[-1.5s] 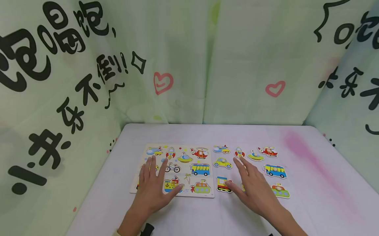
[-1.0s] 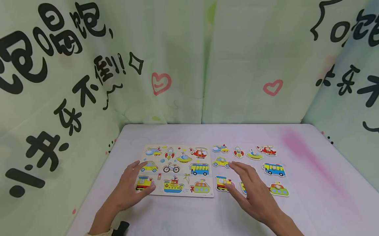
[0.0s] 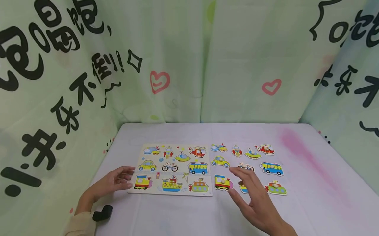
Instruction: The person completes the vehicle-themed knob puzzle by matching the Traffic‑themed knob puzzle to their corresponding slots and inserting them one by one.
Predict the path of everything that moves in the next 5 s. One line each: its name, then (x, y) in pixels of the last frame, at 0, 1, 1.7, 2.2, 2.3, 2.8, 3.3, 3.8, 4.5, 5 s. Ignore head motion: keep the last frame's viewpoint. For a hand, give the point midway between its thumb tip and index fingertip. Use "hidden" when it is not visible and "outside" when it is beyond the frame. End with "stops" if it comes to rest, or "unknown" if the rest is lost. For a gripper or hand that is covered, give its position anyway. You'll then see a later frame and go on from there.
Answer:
blue and yellow airplane puzzle piece: (219, 148) (219, 148) (219, 148) (219, 148) (219, 148) (219, 148) (218, 148) (218, 148) (215, 144) (199, 145)
right hand: (233, 178) (228, 170) (226, 151) (223, 146) (222, 146) (222, 143) (222, 144) (222, 146) (220, 143) (204, 144)

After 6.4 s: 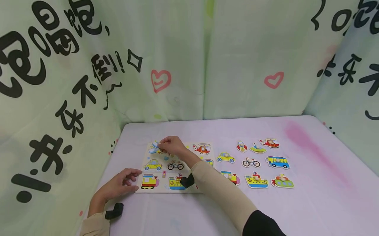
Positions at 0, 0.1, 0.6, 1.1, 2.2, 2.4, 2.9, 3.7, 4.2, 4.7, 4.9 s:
right hand: (165, 145) (164, 145) (161, 145) (160, 143) (161, 148) (162, 149) (163, 144) (165, 147) (166, 150) (172, 150) (177, 149)

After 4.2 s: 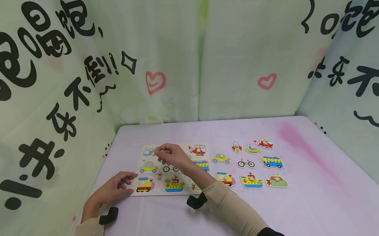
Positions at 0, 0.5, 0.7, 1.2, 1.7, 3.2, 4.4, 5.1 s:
right hand: (161, 151) (168, 152) (172, 151) (185, 149) (196, 149) (218, 146) (238, 145) (240, 145)

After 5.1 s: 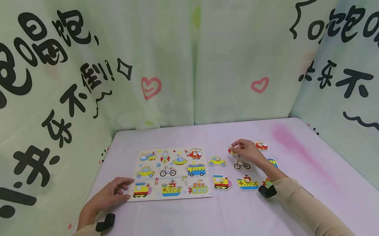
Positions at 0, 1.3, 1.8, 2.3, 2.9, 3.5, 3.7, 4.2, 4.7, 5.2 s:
red and white rocket puzzle piece: (233, 151) (233, 150) (233, 149) (231, 149) (225, 149) (215, 149) (211, 149) (202, 150) (192, 151) (185, 153)
right hand: (235, 148) (236, 149) (236, 149) (235, 147) (227, 147) (218, 147) (215, 147) (206, 149) (197, 150) (190, 151)

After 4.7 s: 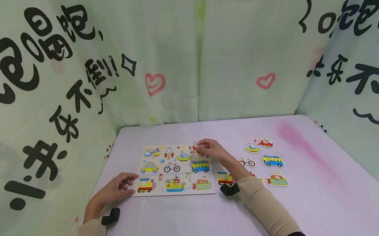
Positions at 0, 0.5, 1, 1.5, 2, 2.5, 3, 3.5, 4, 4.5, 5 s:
red and white rocket puzzle piece: (196, 148) (189, 150) (181, 151) (175, 153) (169, 154) stops
right hand: (201, 147) (194, 148) (185, 150) (181, 150) (177, 151) (175, 151) (174, 152) (174, 152) (174, 152) (174, 147) (174, 146)

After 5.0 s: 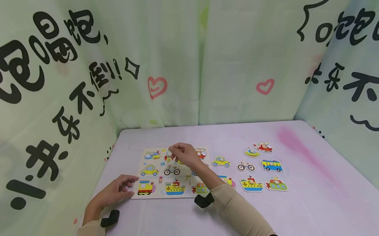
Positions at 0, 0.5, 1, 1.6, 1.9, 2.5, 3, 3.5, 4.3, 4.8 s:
right hand: (175, 149) (178, 150) (187, 150) (202, 151) (207, 152) (220, 155) (231, 157) (244, 157) (247, 155) (251, 153)

